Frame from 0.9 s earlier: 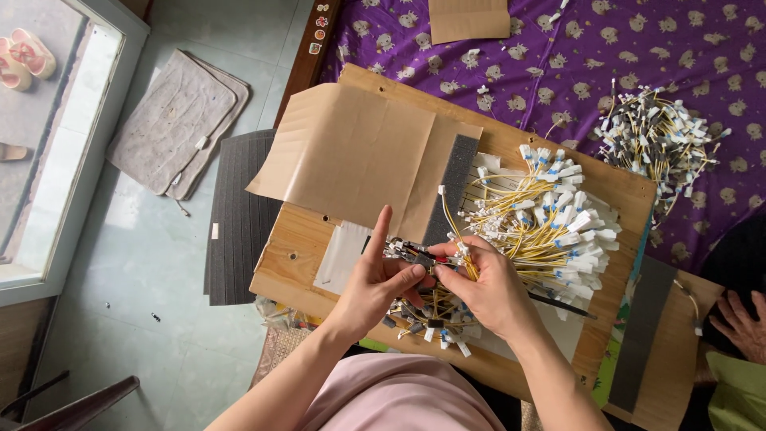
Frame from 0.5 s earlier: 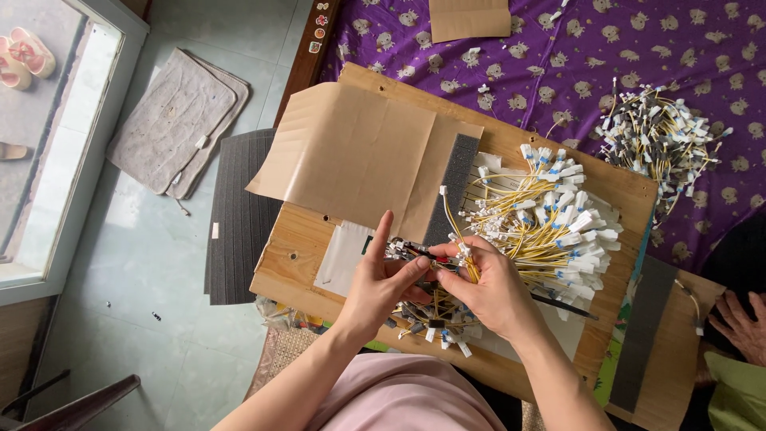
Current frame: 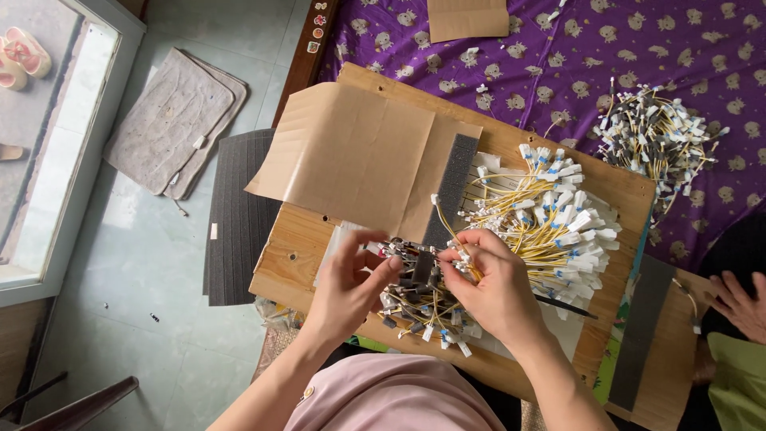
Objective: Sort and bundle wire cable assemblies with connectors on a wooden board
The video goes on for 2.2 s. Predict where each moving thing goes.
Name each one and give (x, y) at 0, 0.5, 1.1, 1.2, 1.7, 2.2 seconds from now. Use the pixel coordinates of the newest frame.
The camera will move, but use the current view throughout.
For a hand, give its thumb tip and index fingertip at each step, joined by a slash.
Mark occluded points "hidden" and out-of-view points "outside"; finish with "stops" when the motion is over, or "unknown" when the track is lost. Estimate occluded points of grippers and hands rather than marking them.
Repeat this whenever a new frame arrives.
bunch of yellow wires with white connectors: (462, 255) (474, 264) (476, 270) (475, 269) (500, 263) (478, 253)
single wire assembly with gray foam wrap: (423, 267) (428, 280) (430, 281) (429, 281) (417, 279) (391, 282)
left hand: (408, 267)/(392, 240) (405, 252)/(444, 263) (403, 252)/(420, 244) (402, 253)/(421, 242) (417, 295)/(420, 270) (426, 275)/(418, 268)
right hand: (445, 267)/(447, 262) (442, 289)/(443, 282) (446, 292)/(445, 291) (444, 291)/(444, 291) (469, 257)/(444, 272) (510, 247)/(456, 215)

